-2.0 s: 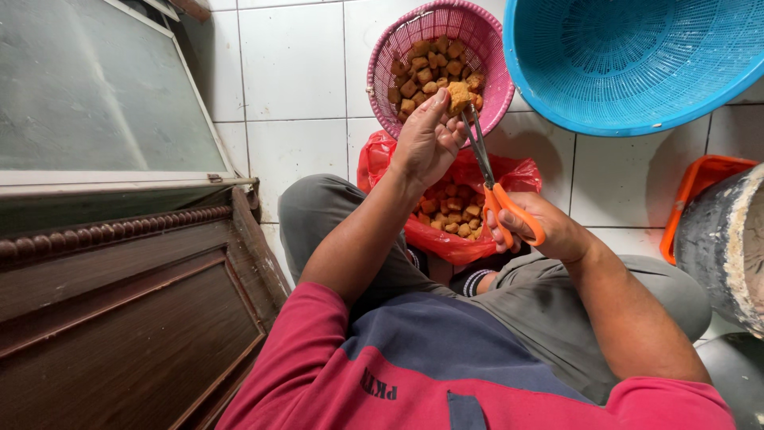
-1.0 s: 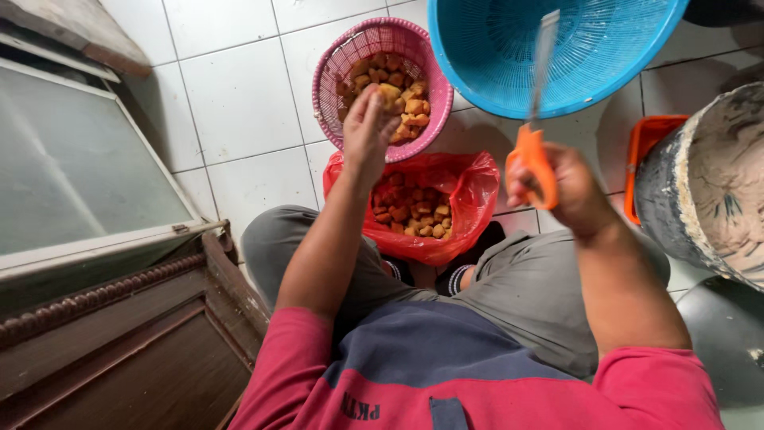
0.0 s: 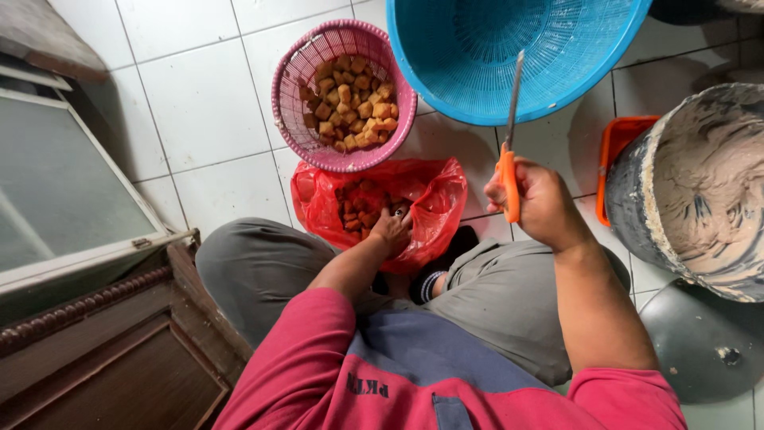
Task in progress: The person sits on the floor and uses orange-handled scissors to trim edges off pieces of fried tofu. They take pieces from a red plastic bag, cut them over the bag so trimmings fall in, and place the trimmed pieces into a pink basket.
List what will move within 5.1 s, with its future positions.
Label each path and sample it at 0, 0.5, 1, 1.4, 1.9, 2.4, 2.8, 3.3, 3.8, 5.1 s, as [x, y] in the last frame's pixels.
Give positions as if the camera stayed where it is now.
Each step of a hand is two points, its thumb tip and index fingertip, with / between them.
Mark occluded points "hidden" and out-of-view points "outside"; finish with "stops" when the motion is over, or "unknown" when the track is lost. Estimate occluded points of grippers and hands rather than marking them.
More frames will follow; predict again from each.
orange-handled scissors: [507, 150] [482, 154] [486, 146] [496, 146] [434, 140] [443, 144] [402, 204] [404, 194] [418, 168] [432, 157]
handful of fried tofu pieces: hidden hidden hidden [394, 185] [398, 207] [396, 195] [351, 156] [366, 175] [343, 135] [387, 177]
fried tofu piece: hidden hidden hidden hidden [397, 172] [400, 166] [347, 118] [363, 139] [338, 96] hidden
left hand: [417, 227]/[419, 218] [397, 203]/[398, 203] [403, 207]/[405, 199] [412, 168]/[409, 164] [399, 172]/[421, 150] [400, 167]/[409, 171] [331, 122]/[354, 115] [360, 141]/[376, 147] [328, 94]/[341, 89] [381, 143]/[397, 139]
right hand: [489, 187]/[490, 190] [469, 189]/[477, 186] [476, 179]/[479, 183] [480, 182]/[480, 186] [408, 190]/[419, 173] [409, 184]/[418, 164] [422, 234]/[411, 237] [422, 224]/[413, 231] [416, 204]/[419, 208] [425, 206]/[420, 193]

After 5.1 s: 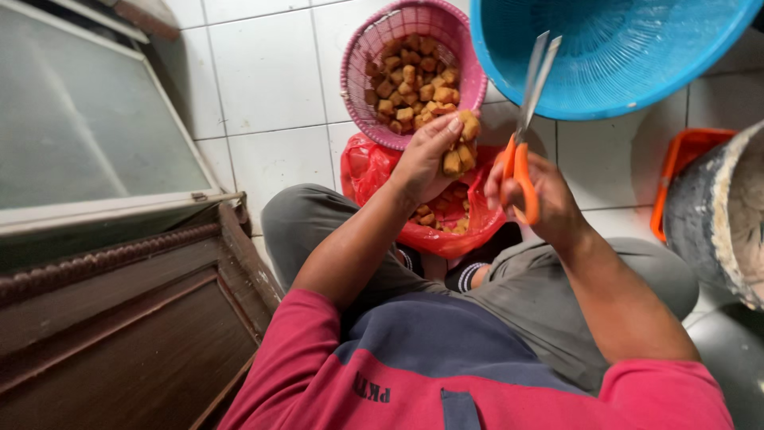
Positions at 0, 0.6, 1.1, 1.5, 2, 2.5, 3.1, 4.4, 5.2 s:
orange-handled scissors: [518, 139] [478, 181] [484, 175] [503, 149] [501, 152] [577, 112] [487, 167] [494, 149] [516, 135]
handful of fried tofu pieces: [458, 158] [429, 133] [449, 165] [414, 109] [473, 169] [472, 173] [430, 121] hidden [469, 175]
fried tofu piece: [467, 124] [435, 96] [462, 132] [403, 61] hidden hidden hidden hidden hidden
fried tofu piece: hidden hidden hidden hidden [481, 154] [509, 142] [435, 83] [440, 86] hidden
left hand: [458, 122]/[475, 120] [423, 93]/[444, 74] [460, 138]/[475, 121] [403, 69]/[409, 57] [470, 136]/[479, 135] [482, 146]/[483, 142] [417, 86]/[435, 74] [433, 92]/[431, 72] [471, 138]/[493, 136]
right hand: [505, 187]/[495, 175] [501, 213]/[485, 220] [504, 205]/[484, 214] [487, 190]/[492, 186] [472, 182]/[497, 158] [520, 150]/[533, 136] [505, 200]/[481, 205] [489, 186]/[486, 192] [490, 163]/[506, 151]

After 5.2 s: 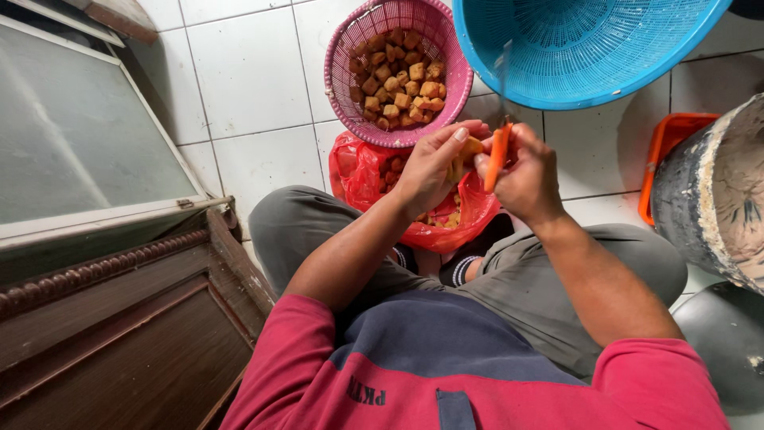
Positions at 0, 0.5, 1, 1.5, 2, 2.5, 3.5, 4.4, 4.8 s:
orange-handled scissors: [503, 127] [525, 106] [458, 173] [464, 169] [476, 144] [520, 117] [499, 134] [457, 173] [466, 165]
handful of fried tofu pieces: [457, 168] [432, 148] [406, 127] [418, 133] [429, 143] [440, 152] [439, 150] [405, 124] [435, 144]
fried tofu piece: [470, 148] [480, 138] [409, 79] [424, 95] [428, 86] hidden hidden hidden hidden
fried tofu piece: hidden hidden hidden hidden hidden [455, 128] [451, 119] [407, 88] [438, 115]
left hand: [458, 132]/[479, 129] [470, 136]/[484, 125] [397, 82]/[410, 80] [417, 99]/[423, 85] [416, 96]/[415, 77] [434, 120]/[459, 101] [441, 118]/[453, 115] [398, 90]/[411, 77] [432, 119]/[442, 104]
right hand: [477, 156]/[493, 143] [492, 152]/[503, 136] [473, 201]/[463, 208] [483, 195]/[466, 203] [475, 180]/[473, 188] [476, 159]/[492, 145] [484, 184]/[478, 165] [473, 203]/[465, 210] [486, 194]/[467, 204]

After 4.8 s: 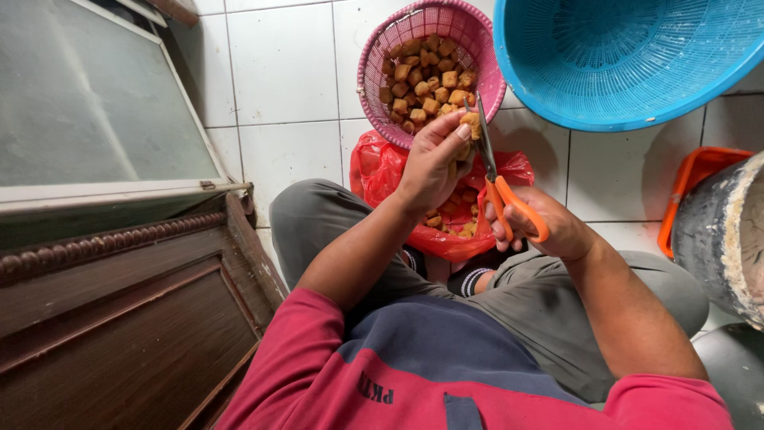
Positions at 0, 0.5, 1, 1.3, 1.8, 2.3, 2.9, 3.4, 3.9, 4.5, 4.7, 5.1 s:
orange-handled scissors: [493, 177] [525, 144] [538, 143] [590, 127] [521, 169] [496, 184] [500, 175] [538, 145] [552, 139] [491, 183] stops
handful of fried tofu pieces: [464, 153] [424, 126] [491, 188] hidden hidden hidden hidden hidden hidden hidden hidden hidden
fried tofu piece: hidden hidden [509, 162] [532, 150] [463, 106] [458, 99] [481, 131] hidden hidden hidden hidden hidden
fried tofu piece: hidden hidden hidden hidden hidden hidden hidden [450, 115] [508, 156] [442, 90] [450, 94] [456, 100]
left hand: [464, 127]/[476, 114] [418, 76]/[433, 70] [497, 162]/[522, 142] [503, 159]/[518, 139] [452, 104]/[462, 105] [445, 96]/[458, 99] [477, 136]/[491, 131] [439, 86]/[462, 78] [490, 153]/[508, 121] [433, 92]/[447, 78] [438, 96]/[448, 84] [443, 103]/[449, 90]
right hand: [511, 207]/[489, 215] [504, 186]/[506, 182] [505, 169]/[526, 159] [529, 155]/[553, 146] [534, 211]/[506, 205] [515, 218]/[496, 223] [507, 210]/[498, 212] [500, 185]/[515, 174] [509, 166]/[527, 155] [500, 213]/[488, 220] [494, 215]/[487, 223] [503, 219]/[489, 227]

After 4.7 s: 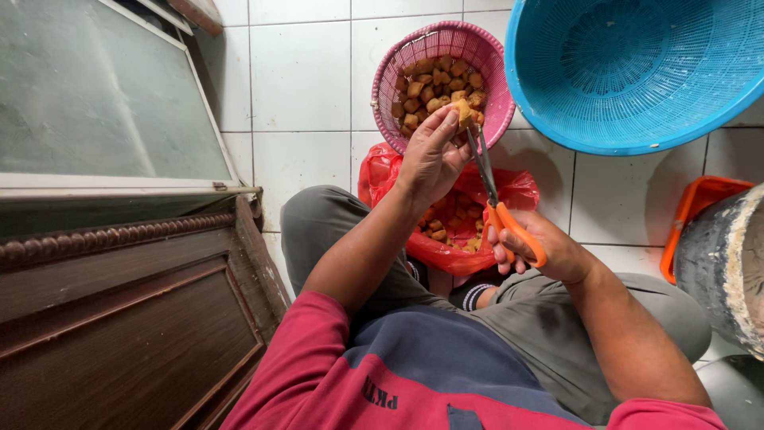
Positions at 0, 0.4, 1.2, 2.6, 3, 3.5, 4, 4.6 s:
orange-handled scissors: [494, 201] [497, 205] [653, 162] [580, 165] [558, 157] [562, 160] [554, 188] [599, 158]
fried tofu piece: [463, 112] [468, 119] [419, 94] hidden hidden hidden hidden hidden
handful of fried tofu pieces: hidden hidden hidden hidden hidden [481, 197] [498, 196] [491, 194]
fried tofu piece: hidden hidden hidden hidden hidden hidden [519, 176] [545, 169]
left hand: [452, 114]/[462, 103] [457, 121]/[463, 109] [440, 85]/[417, 73] [447, 220]/[450, 207] [455, 239]/[456, 229] [478, 200]/[488, 180] [491, 188]/[496, 177] [498, 180]/[504, 172]
right hand: [502, 231]/[493, 239] [510, 235]/[496, 243] [603, 203]/[607, 188] [557, 199]/[563, 179] [539, 195]/[545, 179] [516, 201]/[524, 176] [513, 196]/[536, 179] [545, 177]/[561, 168]

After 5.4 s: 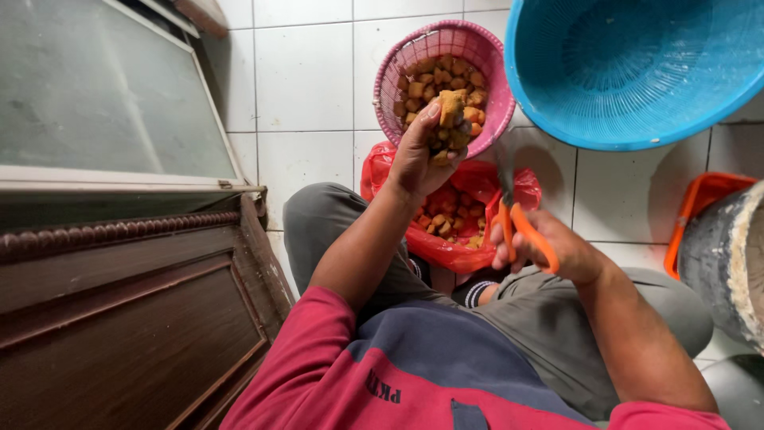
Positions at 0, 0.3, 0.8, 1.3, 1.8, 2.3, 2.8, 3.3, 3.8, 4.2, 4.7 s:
orange-handled scissors: [509, 201] [503, 202] [500, 204] [504, 200] [531, 173] [566, 156] [578, 174] [579, 162] [562, 168] [588, 159] [599, 163]
handful of fried tofu pieces: [450, 134] [457, 142] [451, 141] [467, 166] [430, 114] [493, 177] [492, 186] [491, 186] [480, 173] [487, 191] [490, 183]
fried tofu piece: [450, 107] [466, 113] [462, 112] [484, 145] hidden hidden hidden hidden hidden hidden hidden
fried tofu piece: hidden hidden hidden hidden hidden [519, 180] [525, 174] [526, 173] [504, 151] [521, 185] [539, 168]
left hand: [434, 107]/[453, 100] [449, 115]/[470, 101] [447, 113]/[464, 96] [477, 155]/[491, 142] [416, 77]/[434, 75] [503, 168]/[517, 159] [516, 188]/[526, 178] [516, 180]/[527, 174] [493, 152]/[506, 152] [511, 195]/[519, 189] [515, 181]/[524, 167]
right hand: [520, 238]/[496, 235] [523, 235]/[497, 245] [519, 238]/[498, 245] [512, 236]/[499, 240] [502, 212]/[507, 201] [519, 189]/[535, 177] [529, 192]/[550, 172] [530, 185]/[548, 171] [506, 203]/[522, 186] [530, 197]/[540, 183] [540, 180]/[562, 170]

